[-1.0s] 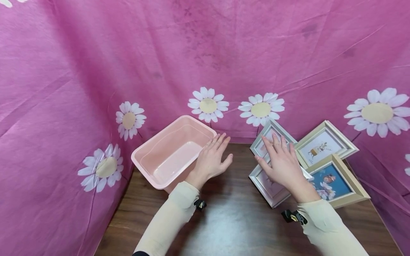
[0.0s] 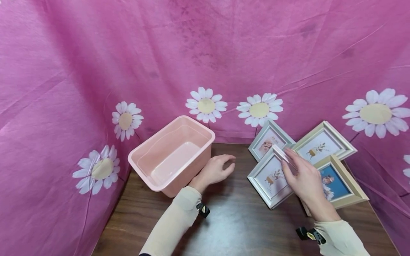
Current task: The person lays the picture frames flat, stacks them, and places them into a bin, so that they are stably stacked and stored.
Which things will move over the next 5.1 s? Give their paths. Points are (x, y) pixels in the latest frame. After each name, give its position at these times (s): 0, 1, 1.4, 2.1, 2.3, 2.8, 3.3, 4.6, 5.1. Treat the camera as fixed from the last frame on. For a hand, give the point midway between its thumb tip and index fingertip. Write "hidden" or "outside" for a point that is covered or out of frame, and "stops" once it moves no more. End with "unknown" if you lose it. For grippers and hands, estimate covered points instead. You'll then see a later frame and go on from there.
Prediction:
white picture frame with deer print: (274, 178) (274, 178) (275, 177) (275, 177) (275, 176) (272, 176) (269, 177) (259, 177) (258, 176)
left hand: (241, 162) (251, 173) (255, 173) (257, 174) (257, 174) (255, 171) (251, 171) (242, 173) (241, 175)
right hand: (292, 157) (311, 171) (313, 175) (311, 177) (312, 176) (311, 176) (309, 175) (296, 170) (294, 167)

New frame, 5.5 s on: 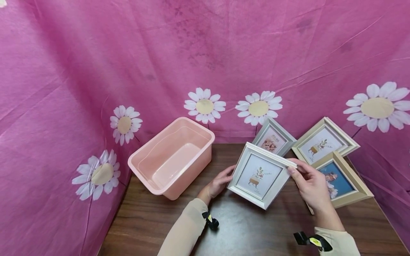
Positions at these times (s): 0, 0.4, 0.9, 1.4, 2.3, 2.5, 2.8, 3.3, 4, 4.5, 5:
white picture frame with deer print: (258, 176) (258, 176) (255, 178) (255, 178) (257, 177) (257, 177) (257, 176) (256, 177) (252, 177) (249, 177) (245, 182)
left hand: (243, 174) (242, 176) (241, 170) (240, 174) (238, 178) (237, 180) (236, 185) (235, 189) (229, 187) (223, 183) (218, 180)
right hand: (297, 165) (297, 165) (293, 165) (293, 165) (293, 164) (294, 163) (295, 163) (293, 163) (290, 166) (289, 171) (288, 183)

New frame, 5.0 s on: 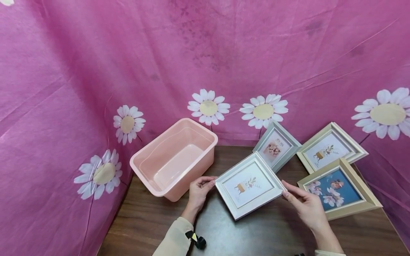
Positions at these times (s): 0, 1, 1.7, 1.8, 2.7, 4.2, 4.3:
white picture frame with deer print: (248, 186) (245, 188) (243, 190) (243, 190) (243, 194) stops
left hand: (220, 183) (221, 176) stops
right hand: (292, 189) (286, 201) (281, 210) (281, 211) (277, 214) (280, 211) (282, 210)

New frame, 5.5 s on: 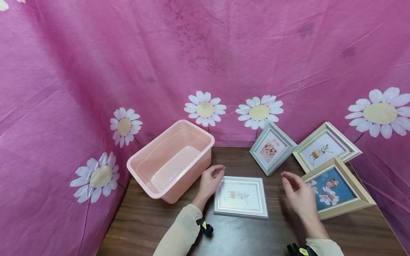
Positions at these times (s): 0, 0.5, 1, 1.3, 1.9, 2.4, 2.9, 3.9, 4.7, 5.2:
grey-green picture frame with bouquet print: (271, 149) (271, 149) (271, 149) (271, 149) (271, 149) (272, 148) (273, 149) (272, 153) (266, 159) (265, 160)
left hand: (230, 171) (235, 168) (240, 167) (242, 168) (246, 167) (245, 168) (244, 168) (245, 161) stops
right hand: (292, 177) (297, 168) (301, 161) (301, 156) (298, 153) (298, 154) (300, 155) (303, 157) (299, 161) (298, 162)

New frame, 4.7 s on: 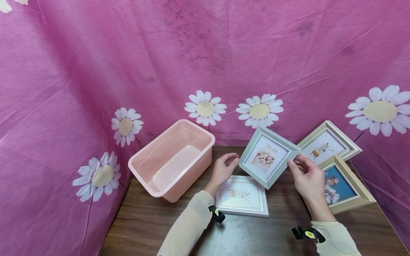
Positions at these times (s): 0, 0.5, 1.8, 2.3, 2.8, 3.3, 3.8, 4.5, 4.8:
grey-green picture frame with bouquet print: (267, 157) (265, 159) (259, 162) (259, 163) (261, 163) (263, 162) (262, 161) (258, 162) (255, 165)
left hand: (245, 158) (245, 158) (242, 159) (243, 160) (241, 164) (241, 169) (239, 170) (233, 170) (229, 170)

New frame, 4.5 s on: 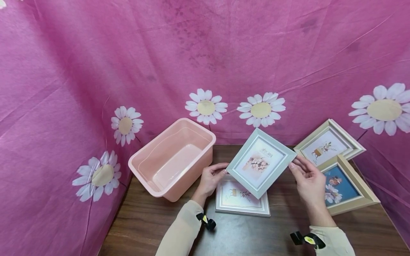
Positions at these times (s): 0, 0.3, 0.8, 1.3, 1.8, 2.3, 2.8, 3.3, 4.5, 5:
grey-green picture frame with bouquet print: (259, 162) (256, 165) (252, 167) (250, 169) (247, 173) (245, 178) (243, 181) (242, 185) (242, 191) (242, 192)
left hand: (234, 170) (230, 169) (225, 167) (224, 166) (224, 167) (223, 167) (224, 169) (224, 171) (224, 176) (224, 177)
right hand: (301, 160) (299, 162) (296, 167) (291, 174) (288, 184) (284, 195) (281, 201) (279, 207) (277, 213) (276, 212)

